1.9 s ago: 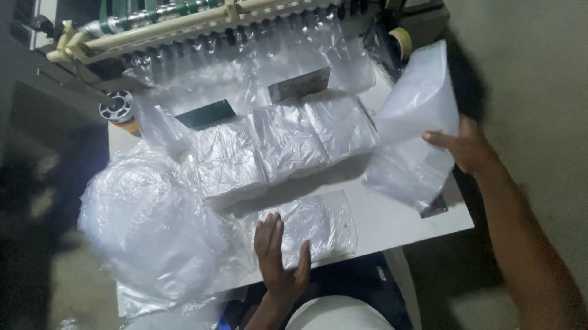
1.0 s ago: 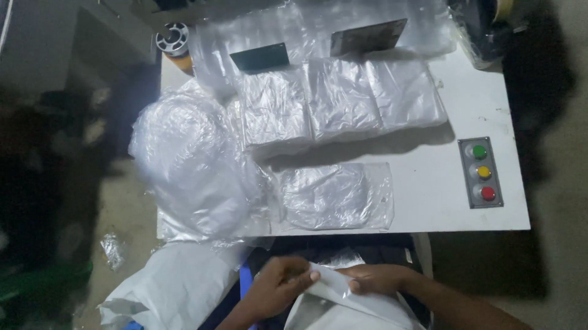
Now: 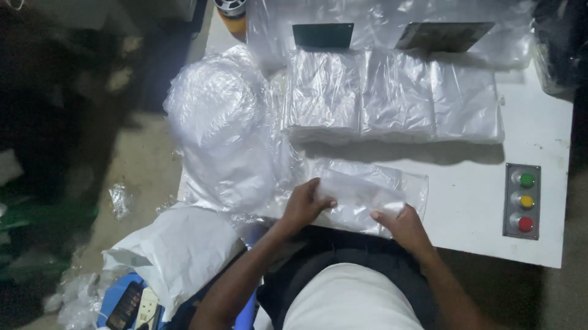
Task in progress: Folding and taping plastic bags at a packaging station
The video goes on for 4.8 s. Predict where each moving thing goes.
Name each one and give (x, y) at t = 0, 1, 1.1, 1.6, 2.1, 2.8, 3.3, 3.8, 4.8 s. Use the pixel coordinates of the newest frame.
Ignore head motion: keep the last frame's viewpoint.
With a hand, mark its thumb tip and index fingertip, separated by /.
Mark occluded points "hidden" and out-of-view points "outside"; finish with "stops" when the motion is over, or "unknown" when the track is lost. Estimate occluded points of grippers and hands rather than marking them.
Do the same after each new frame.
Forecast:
stack of clear plastic bags: (360, 200) (369, 199) (371, 198) (387, 229) (382, 221) (415, 232) (370, 230) (399, 217) (379, 206)
wrapped packet of folded plastic bags: (372, 183) (367, 201) (369, 201) (385, 237) (379, 227) (413, 235) (368, 237) (398, 222) hidden
single clear plastic bag: hidden hidden hidden (257, 178) (272, 179) (411, 198) (380, 193) (386, 193) (384, 208)
left hand: (336, 207)/(327, 187) (350, 192)/(334, 162) (349, 190)/(330, 162) (285, 201)/(276, 198) (276, 197)/(280, 198) (338, 196)/(347, 192) (353, 200)/(352, 197) (358, 204)/(376, 191) (425, 275)/(436, 260)
right hand: (374, 220)/(384, 202) (386, 199)/(385, 190) (375, 206)/(388, 192) (395, 238)/(389, 217) (396, 245)/(393, 210) (417, 257)/(419, 229) (396, 256)/(391, 236) (397, 229)/(399, 209) (439, 202)/(432, 200)

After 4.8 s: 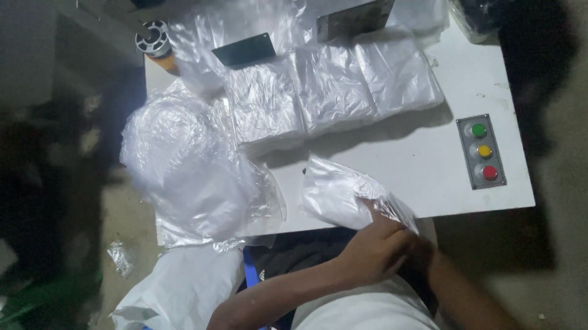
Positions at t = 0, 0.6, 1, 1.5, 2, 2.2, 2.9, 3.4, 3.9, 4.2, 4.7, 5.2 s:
stack of clear plastic bags: (349, 194) (372, 178) (366, 186) (361, 213) (362, 223) (359, 219) (314, 166) (324, 157) (330, 173) (345, 176) (420, 103) (399, 72)
single clear plastic bag: (354, 194) (378, 179) (371, 183) (361, 204) (361, 223) (359, 219) (313, 169) (323, 160) (330, 175) (344, 177) (419, 103) (399, 72)
piece of clear tape: hidden hidden hidden hidden hidden hidden hidden outside (388, 166) (369, 182) hidden hidden
left hand: (404, 249)/(409, 233) (346, 191)/(347, 161) (353, 206)/(348, 179) (359, 191)/(358, 175) (352, 198)/(352, 192) (355, 191)/(351, 178) (318, 194)/(318, 181) (341, 180)/(338, 170) (364, 195)/(366, 191) (367, 186)/(367, 186) (367, 215)/(363, 198) (348, 208)/(348, 203)
right hand: (406, 173)/(401, 172) (310, 191)/(319, 155) (373, 172)/(391, 149) (371, 179)/(368, 175) (364, 197)/(368, 189) (364, 193)/(373, 192) outside (517, 2)/(512, 9) (395, 151)/(397, 160) (363, 180)/(366, 195) (424, 102)/(434, 79) (372, 59)/(373, 29)

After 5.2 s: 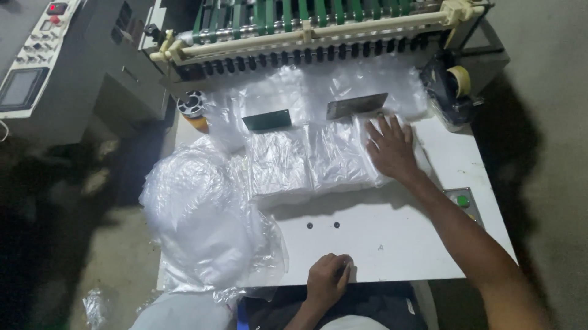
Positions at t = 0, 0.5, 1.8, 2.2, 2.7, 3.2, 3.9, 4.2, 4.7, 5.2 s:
stack of clear plastic bags: (257, 99) (257, 99) (255, 103) (250, 103) (178, 152) (336, 256) (348, 240) (345, 245) (349, 253) (361, 256)
stack of clear plastic bags: (363, 84) (363, 84) (363, 90) (369, 91) (442, 134) (449, 151) stops
left hand: (347, 266)/(347, 261) (252, 206)/(246, 196) (207, 105)/(225, 113) (235, 110)/(224, 121) (183, 183)/(177, 182) (308, 209)/(314, 212) (318, 248)/(321, 255) (322, 230)/(320, 229) (331, 239)/(331, 233) (241, 246)/(233, 248)
right hand: (369, 140)/(370, 117) (433, 114)/(429, 108) (397, 71)/(419, 84) (396, 95)/(408, 96) (437, 177)/(433, 161) (374, 228)/(363, 225) (382, 282)/(389, 253) (350, 274)/(341, 242) (362, 267)/(360, 247) (362, 261)/(362, 248)

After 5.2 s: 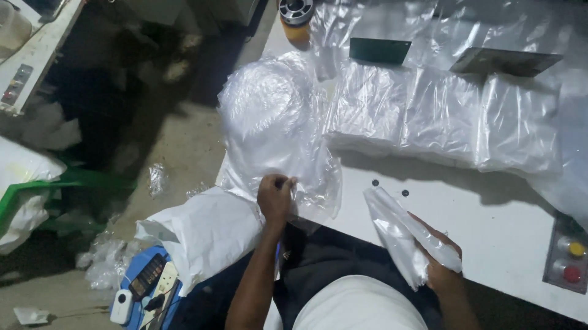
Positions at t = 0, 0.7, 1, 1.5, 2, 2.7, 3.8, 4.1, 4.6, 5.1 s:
stack of clear plastic bags: (409, 237) (515, 252) (444, 236) (414, 243) (455, 247) (426, 209) (417, 209) (408, 208) stops
stack of clear plastic bags: (570, 160) (570, 160) (570, 160) (570, 160) (570, 160) (570, 160) (570, 160) outside outside (473, 290)
single clear plastic bag: (292, 170) (429, 212) (427, 215) (431, 223) (465, 205) (445, 211) (442, 207) (425, 208) stops
left hand: (295, 180)/(286, 179) (387, 196)/(393, 197) (389, 197)/(393, 195) (376, 219)/(382, 221) (407, 229)/(424, 223) (448, 295)/(464, 286) (386, 201)/(390, 177) (370, 205)/(380, 189) (369, 208)/(373, 195) (473, 288)/(458, 278)
right hand: (411, 243)/(416, 231) (516, 264)/(531, 255) (426, 272)/(429, 242) (419, 245)/(422, 230) (449, 239)/(449, 228) (439, 210)/(439, 199) (399, 221)/(426, 193) outside outside outside/(502, 324)

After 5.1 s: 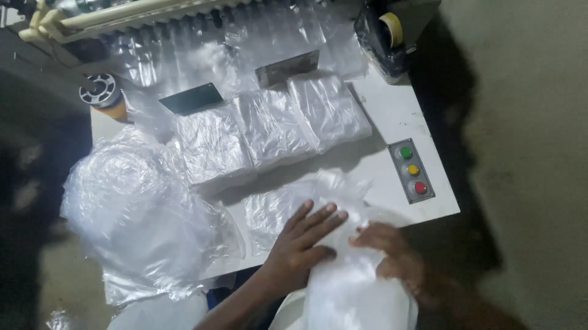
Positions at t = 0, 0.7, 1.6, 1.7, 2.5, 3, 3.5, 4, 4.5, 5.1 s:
stack of clear plastic bags: (276, 215) (276, 215) (276, 215) (276, 215) (276, 215) (287, 227) (294, 245) (311, 245) (380, 200) (334, 229)
stack of clear plastic bags: (347, 257) (313, 325) (293, 231) (287, 221) (288, 219) (294, 218) (301, 232) (320, 236) (391, 191) (344, 216)
single clear plastic bag: hidden hidden hidden hidden hidden hidden (172, 235) (154, 231) (273, 217) (287, 209)
left hand: (340, 259)/(330, 256) (272, 297)/(263, 305) (271, 242)/(266, 230) (271, 235)/(252, 217) (281, 216)/(255, 196) (277, 232)/(245, 212) (173, 247)/(172, 251) (159, 251)/(160, 250) (254, 216)/(277, 206) (271, 222)/(278, 225)
right hand: (382, 276)/(373, 271) (323, 305)/(297, 302) (312, 239)/(309, 221) (309, 231)/(320, 207) (322, 215)/(340, 191) (312, 222)/(311, 212) (319, 246)/(311, 228) (329, 240)/(324, 229) (398, 207)/(407, 191) (352, 233)/(353, 209)

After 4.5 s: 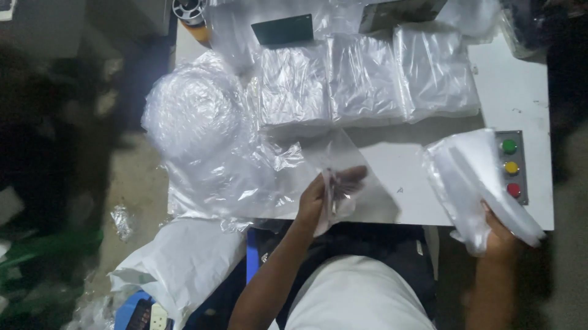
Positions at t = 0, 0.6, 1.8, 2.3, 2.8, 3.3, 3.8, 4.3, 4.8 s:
stack of clear plastic bags: (464, 194) (410, 211) hidden hidden hidden hidden hidden hidden hidden
stack of clear plastic bags: (480, 188) (423, 201) (389, 195) (391, 188) (406, 182) (376, 217) (383, 223) (384, 228) (354, 167)
single clear plastic bag: (347, 182) (356, 178) (375, 176) (398, 190) (414, 184) (376, 205) (383, 223) (384, 228) (354, 167)
left hand: (328, 175)/(353, 172) (337, 186)/(342, 191) (410, 217)/(413, 211) (418, 239)/(421, 214) (381, 193)/(385, 166) (367, 216)/(363, 209) (379, 190)/(372, 177) (382, 202)/(376, 195) (352, 191)/(353, 180)
right hand: (479, 208)/(498, 193) (425, 221)/(432, 196) (398, 211)/(406, 190) (420, 200)/(424, 201) (351, 188)/(365, 152) (379, 215)/(375, 201) (397, 188)/(396, 179) (398, 204)/(402, 210) outside/(576, 7)

